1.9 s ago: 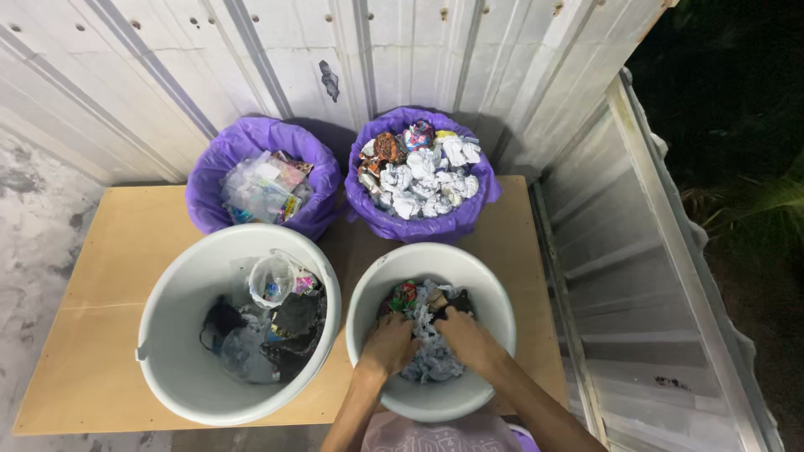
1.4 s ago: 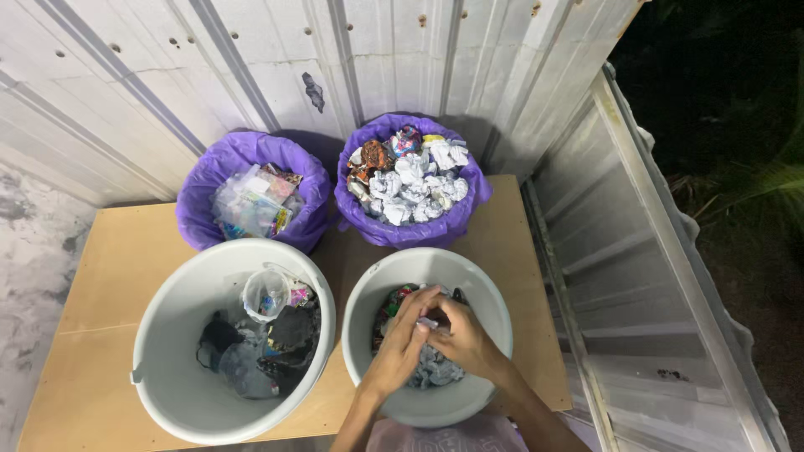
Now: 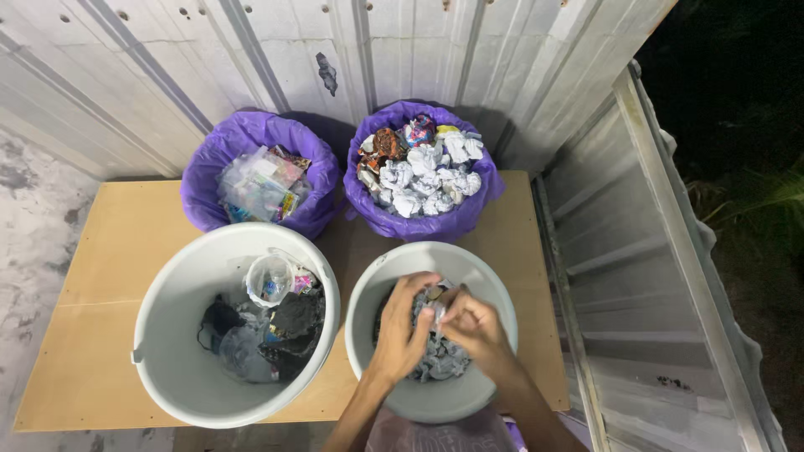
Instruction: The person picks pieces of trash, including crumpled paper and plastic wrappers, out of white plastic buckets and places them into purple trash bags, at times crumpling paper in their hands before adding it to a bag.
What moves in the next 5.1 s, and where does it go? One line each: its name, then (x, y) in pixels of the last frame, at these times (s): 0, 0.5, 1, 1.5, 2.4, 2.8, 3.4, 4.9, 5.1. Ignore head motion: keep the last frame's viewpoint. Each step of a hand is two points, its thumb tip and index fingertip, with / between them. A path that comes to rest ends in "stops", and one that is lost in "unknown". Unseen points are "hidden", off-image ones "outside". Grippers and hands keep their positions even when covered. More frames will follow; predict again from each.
crumpled white paper ball: (436, 310) (476, 181) (472, 170) (469, 175) (463, 186) stops
crumpled white paper wad: hidden hidden hidden hidden (428, 343) (440, 355) (435, 354) (451, 305) (442, 296)
left hand: (430, 304)/(434, 279) (426, 318)/(428, 300) (430, 318)/(431, 302) (432, 329)/(432, 316) (414, 353)/(417, 346) (419, 377)/(435, 361) (418, 371)/(415, 364) (451, 329)/(435, 275) (443, 330)/(414, 277)
right hand: (441, 329)/(449, 323) (464, 184)/(469, 175) (463, 179)/(463, 154) (451, 182)/(446, 141) (449, 363)/(435, 349) (467, 371)/(474, 372) (454, 360)/(449, 347) (457, 307)/(446, 272) (441, 294)/(429, 282)

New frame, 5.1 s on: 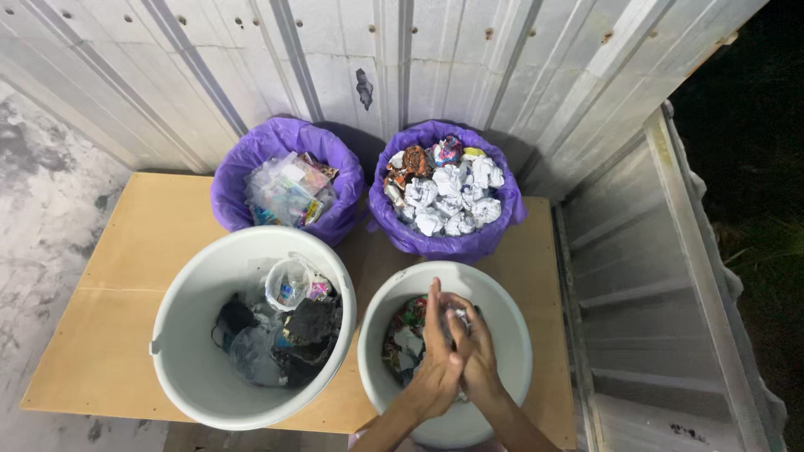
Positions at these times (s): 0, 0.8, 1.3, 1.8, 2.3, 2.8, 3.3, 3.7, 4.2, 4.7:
crumpled white paper wad: (459, 318) (419, 158) (426, 156) (433, 154) stops
crumpled white paper scraps: hidden hidden hidden hidden (468, 372) (468, 372) (472, 367) (474, 361) (458, 341) (474, 327)
left hand: (455, 352)/(429, 295) (464, 381)/(456, 333) (463, 384)/(454, 344) (457, 374)/(450, 335) (441, 389)/(436, 388) (446, 390)/(448, 377) (453, 407)/(455, 395) (450, 398)/(438, 386) (451, 377)/(462, 335) (418, 343)/(439, 326)
right hand: (454, 315)/(442, 301) (411, 167)/(415, 148) (405, 174)/(410, 153) (456, 178)/(466, 154) (487, 295)/(482, 275) (488, 348)/(484, 331) (482, 352)/(477, 337) (493, 350)/(485, 335) (473, 337)/(472, 315) (514, 321)/(474, 309)

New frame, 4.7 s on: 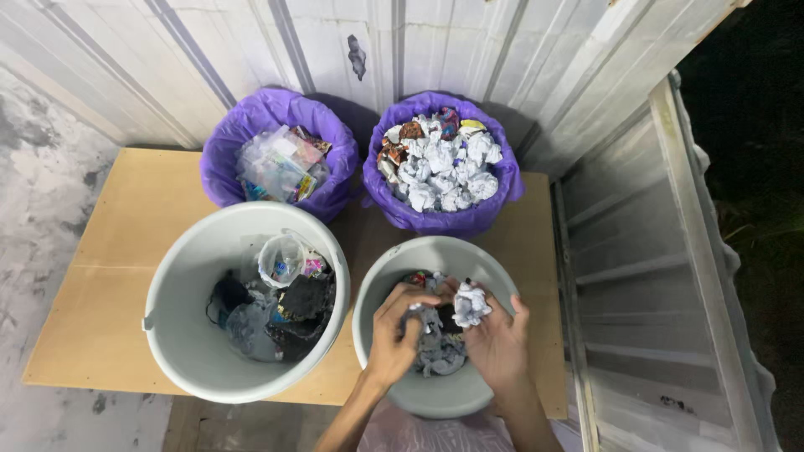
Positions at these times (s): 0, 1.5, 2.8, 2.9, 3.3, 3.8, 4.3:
crumpled white paper scraps: (470, 304) (475, 142) stops
left hand: (413, 319)/(434, 303) (432, 308)/(438, 291) (434, 308)/(435, 283) (444, 319)/(449, 302) (446, 341)/(443, 324) (432, 363)/(426, 359) (426, 355)/(425, 351)
right hand: (509, 298)/(470, 286) (507, 183)/(505, 168) (469, 228)/(486, 230) (468, 200)/(480, 198) (461, 204)/(468, 199) (461, 337)/(458, 322) (453, 354)/(452, 337)

